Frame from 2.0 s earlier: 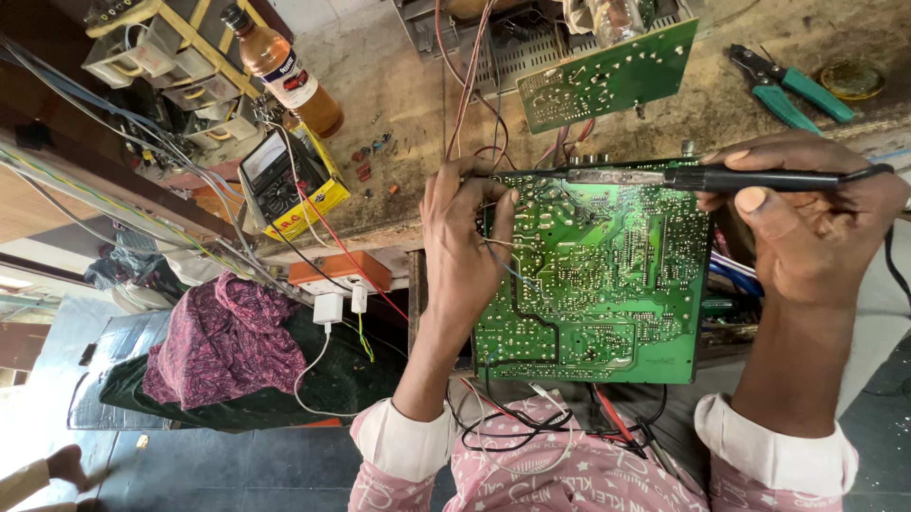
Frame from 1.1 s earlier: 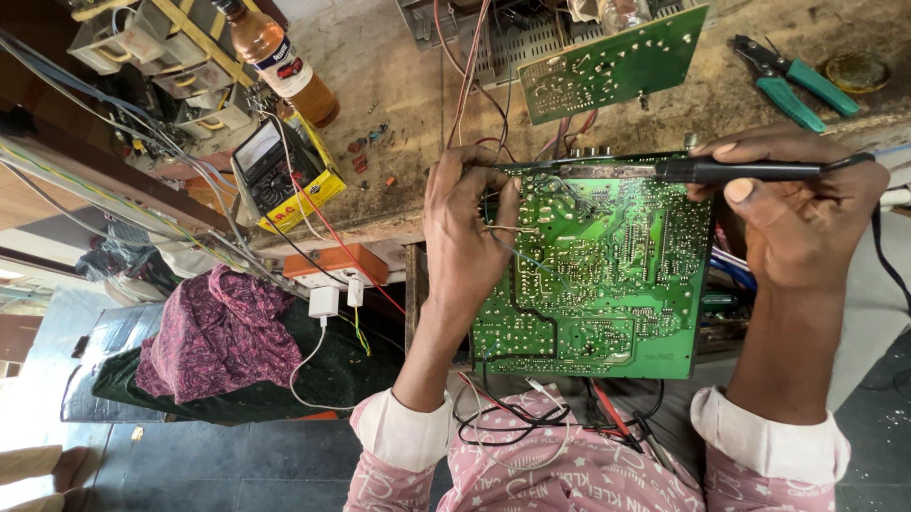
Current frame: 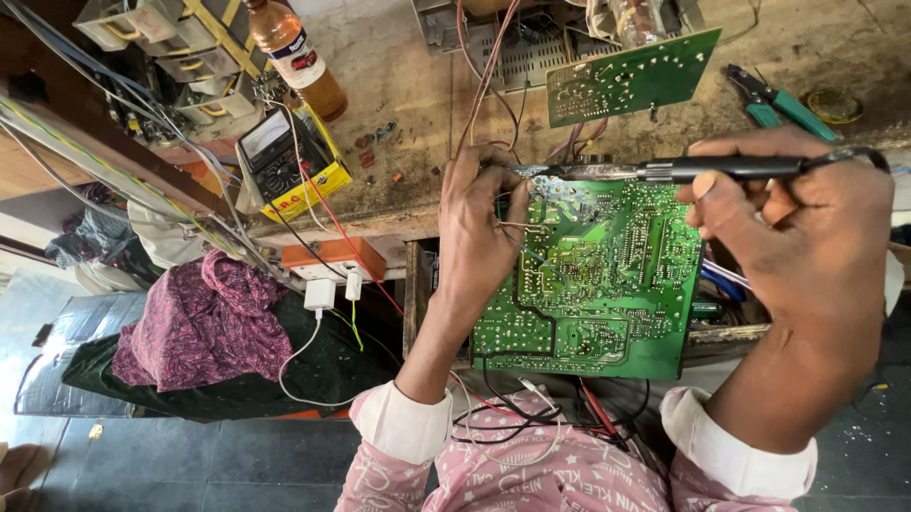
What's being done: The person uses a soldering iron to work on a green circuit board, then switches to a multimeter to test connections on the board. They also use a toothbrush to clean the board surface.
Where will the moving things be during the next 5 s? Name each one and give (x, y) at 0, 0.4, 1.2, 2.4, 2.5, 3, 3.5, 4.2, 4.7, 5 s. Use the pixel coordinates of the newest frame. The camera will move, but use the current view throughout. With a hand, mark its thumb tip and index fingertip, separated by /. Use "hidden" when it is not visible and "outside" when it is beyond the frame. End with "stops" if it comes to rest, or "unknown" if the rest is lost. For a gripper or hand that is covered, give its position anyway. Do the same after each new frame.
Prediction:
black-handled soldering iron: (680, 169) (679, 161) (685, 166) (678, 172) (676, 175) (675, 178) (693, 184) (742, 188) (731, 188) (729, 186)
left hand: (523, 184)/(513, 186) (522, 184)/(510, 183) (519, 186)/(507, 185) (513, 188)/(504, 183) (514, 187)/(503, 182) (516, 185)/(502, 187) (514, 186)/(502, 184) (513, 202)/(504, 185) (511, 246)/(511, 231) (523, 232)/(517, 216)
right hand: (707, 179)/(703, 157) (709, 179)/(707, 147) (716, 173)/(716, 148) (703, 180)/(709, 165) (698, 184)/(709, 174) (700, 187)/(710, 174) (727, 200)/(741, 188) (815, 194)/(795, 193) (807, 195)/(791, 199) (796, 194)/(783, 194)

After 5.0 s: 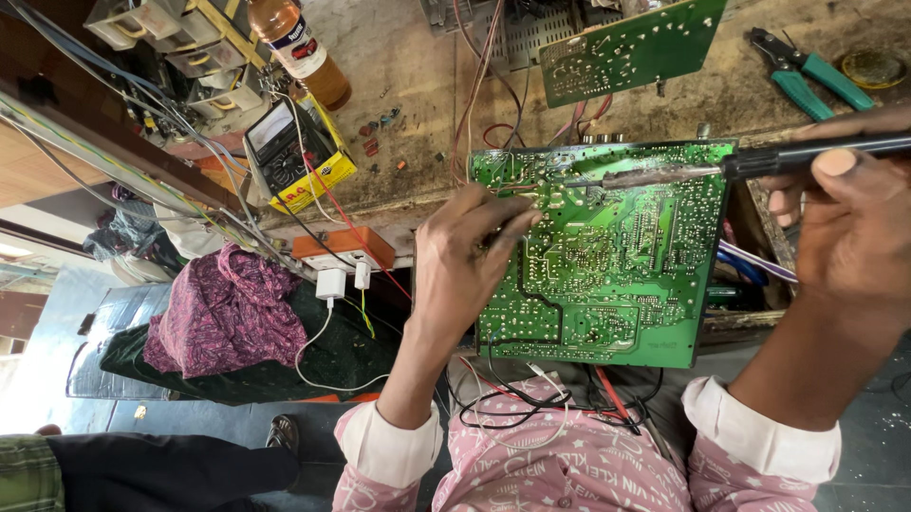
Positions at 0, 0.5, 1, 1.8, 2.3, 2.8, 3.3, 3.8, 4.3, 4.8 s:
black-handled soldering iron: (754, 162) (739, 157) (720, 153) (704, 156) (702, 161) (687, 163) (682, 130) (677, 128) (678, 135) (683, 150)
thin white wire: (530, 206) (522, 184) (522, 182) (522, 181) (523, 181) (523, 179) (524, 178) (524, 183) stops
left hand: (531, 218)/(524, 201) (531, 183)/(522, 176) (533, 180)/(524, 173) (532, 178)/(524, 173) (533, 176)/(526, 171) (534, 177)/(527, 172) (536, 179)/(528, 173) (540, 180)/(534, 174) (533, 173)/(528, 169) (532, 176)/(527, 170)
right hand: (830, 168)/(815, 168) (805, 163)/(795, 156) (773, 151)/(778, 150) (749, 152)/(752, 150) (750, 166)/(762, 158) (718, 171)/(730, 161) (703, 125)/(723, 123) (704, 125)/(725, 120) (707, 137)/(732, 130) (709, 160)/(737, 144)

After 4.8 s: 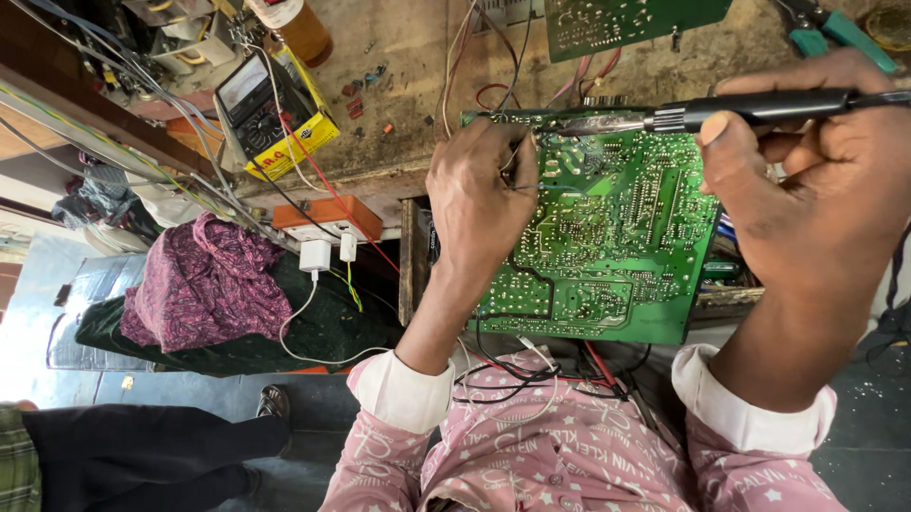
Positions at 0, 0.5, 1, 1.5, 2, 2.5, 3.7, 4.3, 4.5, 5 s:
black-handled soldering iron: (689, 115) (718, 114) (748, 121) (769, 124) (756, 123) (730, 117) (715, 118) (709, 122) (708, 124) (711, 117)
thin white wire: (514, 152) (513, 151) (518, 144) (444, 142) stops
thin blue wire: (527, 188) (527, 188) (527, 188) (544, 208) (512, 165) (512, 164) (514, 173) (515, 165) stops
left hand: (527, 142)/(521, 136) (527, 142)/(522, 134) (517, 169)/(517, 146) (542, 221)/(546, 195) (526, 152)/(524, 149) (519, 158)/(517, 163) (522, 164)/(518, 168) (525, 144)/(518, 145) stops
right hand: (717, 127)/(747, 109) (775, 131)/(790, 103) (806, 135)/(793, 134) (843, 144)/(849, 119) (823, 138)/(831, 120) (788, 132)/(803, 114) (753, 126)/(763, 110) (742, 127)/(758, 114) (741, 137)/(759, 116) (744, 118)/(759, 108)

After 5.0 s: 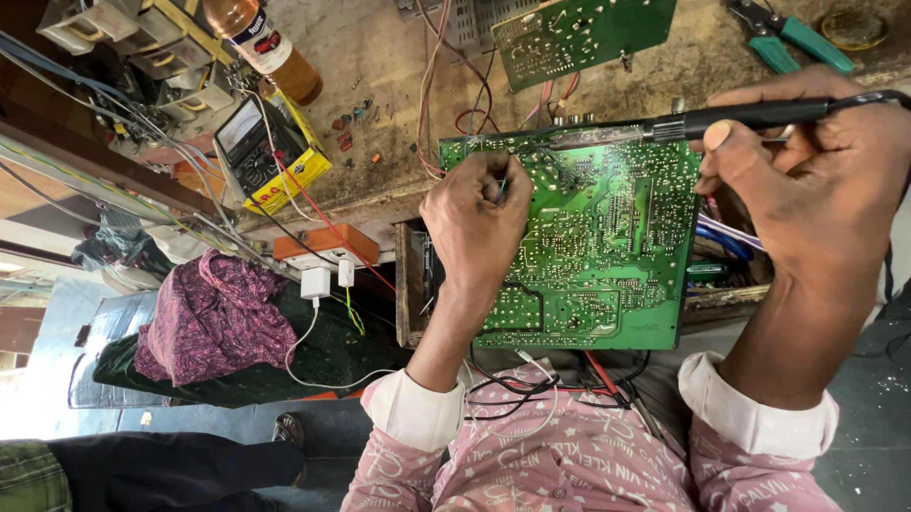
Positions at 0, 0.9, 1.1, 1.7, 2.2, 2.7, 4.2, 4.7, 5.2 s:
black-handled soldering iron: (683, 125) (671, 147) (667, 162) (671, 151) (702, 142) (906, 82) hidden hidden (815, 255)
left hand: (513, 164)/(505, 165) (514, 163)/(505, 167) (512, 163)/(504, 165) (512, 163)/(503, 169) (513, 164)/(504, 168) (506, 164)/(493, 166) (441, 238)/(427, 205) (508, 357)/(487, 367) (525, 363)/(509, 393)
right hand: (715, 124)/(729, 114) (696, 166)/(723, 131) (686, 182)/(707, 147) (684, 166)/(705, 135) (739, 158)/(757, 130) outside unknown

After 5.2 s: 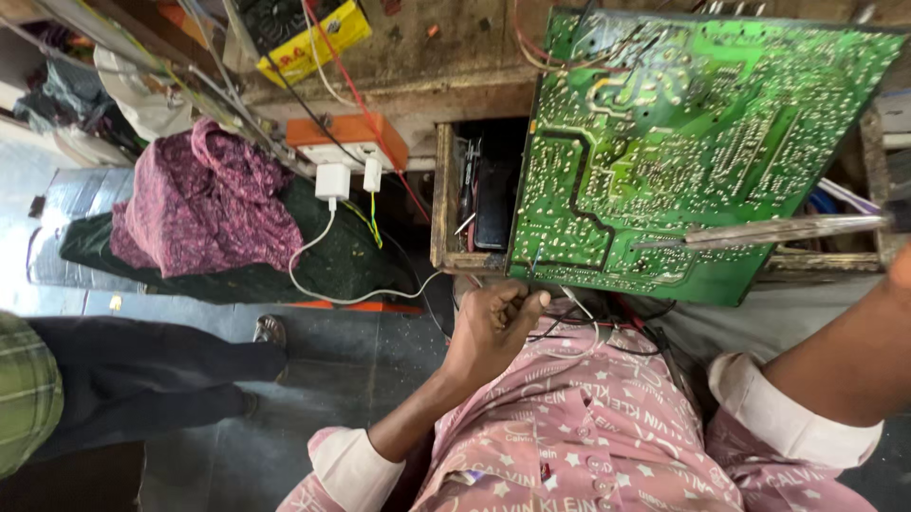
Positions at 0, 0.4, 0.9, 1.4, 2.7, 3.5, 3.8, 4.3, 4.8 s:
black-handled soldering iron: (854, 225) (840, 197) (789, 178) (741, 172) (782, 111) (782, 121) (775, 120) stops
left hand: (544, 297)/(520, 324) (544, 291)/(522, 307) (545, 292)/(526, 299) (546, 292)/(527, 294) (509, 160)/(506, 130) (535, 130)/(542, 98) stops
right hand: outside (910, 194)/(894, 190) (856, 195)/(854, 178) (788, 190)/(797, 171) (845, 120)/(859, 107) (847, 132)/(851, 122) (840, 127)/(844, 121) (839, 126)/(843, 120) (831, 129)/(840, 120)

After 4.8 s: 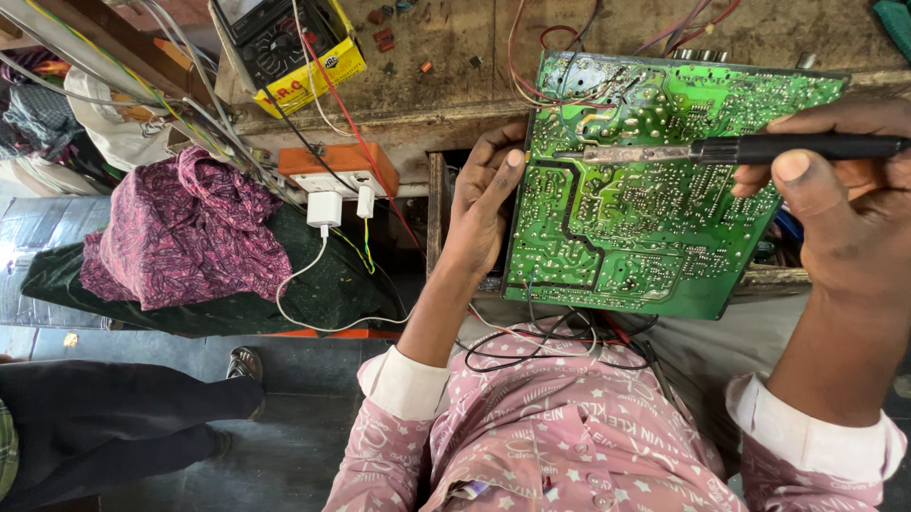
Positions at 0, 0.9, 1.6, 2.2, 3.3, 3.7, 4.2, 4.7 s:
black-handled soldering iron: (730, 149) (733, 150) (736, 151) (730, 151) (713, 173) (717, 170) (718, 169) (727, 171)
right hand: (785, 158)/(791, 150) (796, 160)/(798, 154) (794, 161)/(801, 155) (779, 159)/(790, 147) (757, 185)/(774, 161) (763, 185)/(781, 166) (764, 185)/(783, 162) (777, 183)/(794, 166)

